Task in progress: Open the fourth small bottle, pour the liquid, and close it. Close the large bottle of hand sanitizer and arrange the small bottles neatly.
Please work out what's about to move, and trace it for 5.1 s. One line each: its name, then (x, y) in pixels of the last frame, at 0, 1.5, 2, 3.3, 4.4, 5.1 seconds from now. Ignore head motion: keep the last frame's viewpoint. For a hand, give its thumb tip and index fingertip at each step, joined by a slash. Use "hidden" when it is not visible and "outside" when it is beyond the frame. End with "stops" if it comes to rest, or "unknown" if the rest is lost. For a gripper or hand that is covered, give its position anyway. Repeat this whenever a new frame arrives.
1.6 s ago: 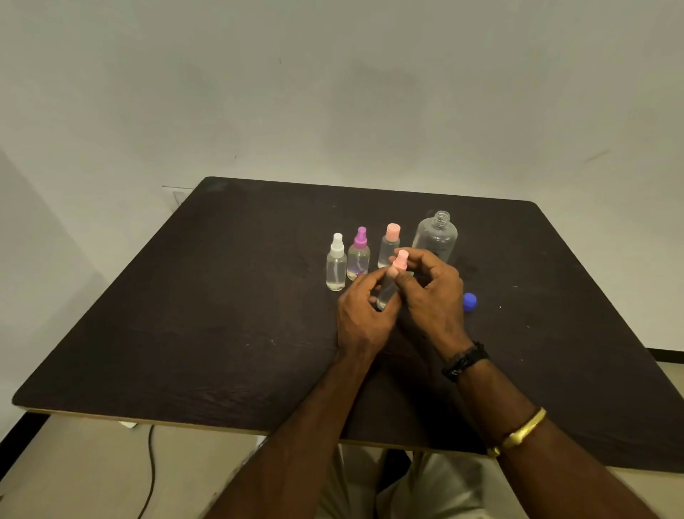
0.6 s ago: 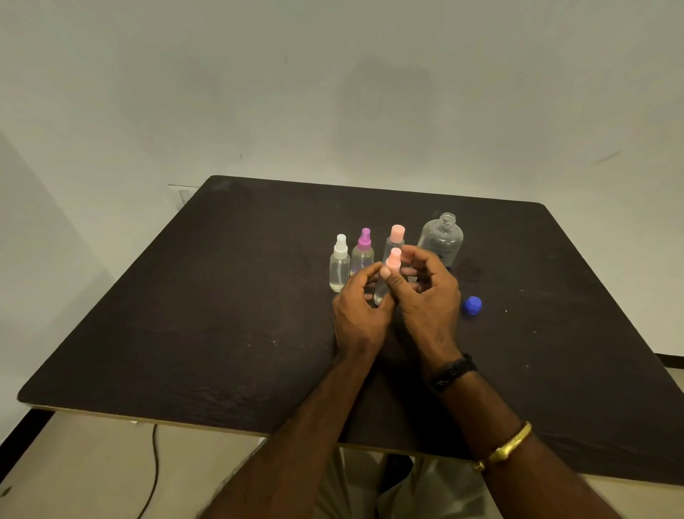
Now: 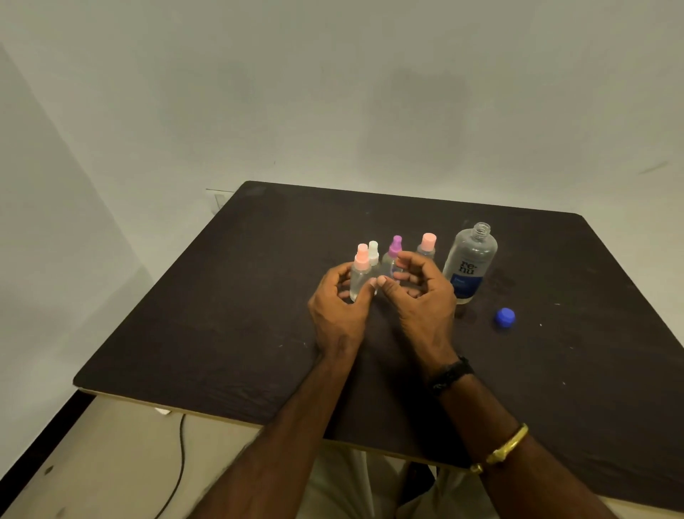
small spray bottle with pink nozzle: (360, 274) (346, 278) stops
blue bottle cap: (504, 317) (504, 317) hidden (485, 223) (483, 224) (492, 222)
left hand: (374, 280)/(353, 264) (426, 274)/(416, 260) (483, 293)/(454, 261) (488, 260)/(461, 228) (475, 261)/(457, 227) (472, 284)/(455, 247)
right hand: (382, 277)/(401, 253) (436, 275)/(448, 260) (486, 292)/(503, 278) (489, 231)/(487, 213) (466, 231)/(494, 214) (474, 271)/(498, 250)

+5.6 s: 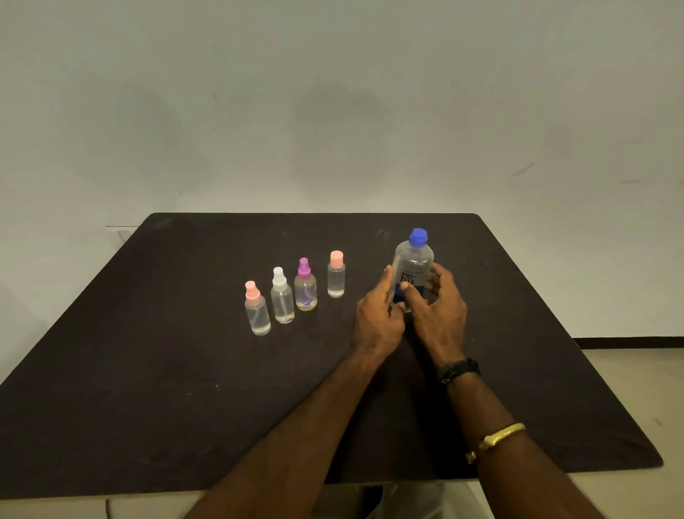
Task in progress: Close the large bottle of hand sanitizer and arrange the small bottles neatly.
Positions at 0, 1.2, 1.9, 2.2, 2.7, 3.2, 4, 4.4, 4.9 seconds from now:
small spray bottle with pink nozzle: (256, 309) (256, 309) (256, 309) (256, 309) (259, 300) (255, 296) (253, 254) (250, 217) (251, 203)
small spray bottle with white nozzle: (282, 297) (282, 297) (282, 297) (282, 297) (279, 291) (277, 289) (270, 249) (265, 214) (263, 199)
small spray bottle with purple nozzle: (306, 287) (306, 287) (306, 287) (306, 287) (306, 287) (297, 291) (287, 242) (280, 211) (278, 203)
small bottle with flat pink cap: (336, 275) (336, 275) (336, 275) (335, 273) (326, 284) (319, 291) (307, 244) (298, 214) (291, 206)
left hand: (398, 306)/(384, 267) (321, 278)/(317, 263) (300, 307)/(227, 276) (291, 312)/(248, 283) (284, 308)/(272, 291) (286, 308)/(276, 287) (280, 265)/(270, 250) (273, 229)/(264, 218) (271, 213)/(263, 204)
right hand: (405, 284)/(427, 262) (336, 268)/(351, 250) (320, 284)/(351, 250) (326, 286)/(349, 253) (322, 296)/(319, 278) (304, 305)/(304, 280) (289, 255)/(290, 236) (281, 221)/(287, 207) (276, 213)/(286, 202)

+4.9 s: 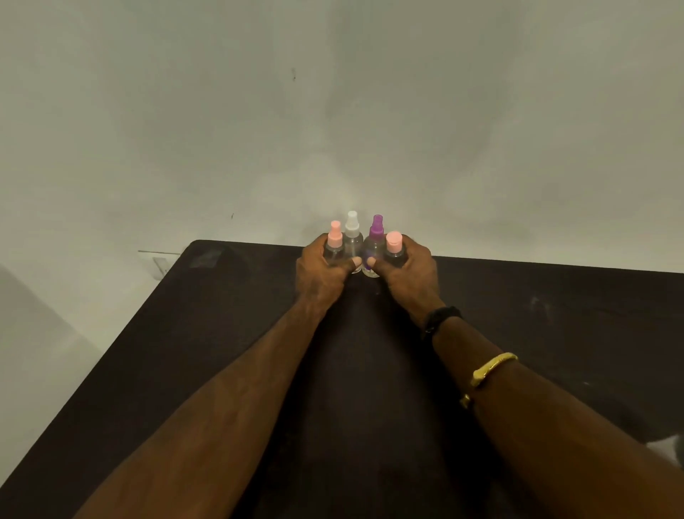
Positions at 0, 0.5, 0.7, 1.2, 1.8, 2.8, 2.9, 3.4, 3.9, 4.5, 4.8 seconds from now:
large clear bottle with blue label: (667, 452) (667, 452) (667, 452) (667, 452) (667, 452) (667, 452) (667, 452) (667, 452) (667, 452) (672, 449) (675, 405)
left hand: (361, 260)/(349, 242) (348, 268)/(322, 246) (347, 268)/(327, 254) (349, 256)/(327, 245) (346, 258)/(305, 241) (421, 392)/(379, 319) (436, 415)/(391, 332) outside/(480, 417) outside/(637, 421) outside outside/(675, 420)
right hand: (367, 258)/(382, 239) (382, 266)/(405, 240) (384, 261)/(409, 247) (386, 254)/(409, 249) (385, 256)/(417, 244) (433, 377)/(455, 318) (451, 397)/(483, 325) (562, 518)/(648, 429) outside outside outside

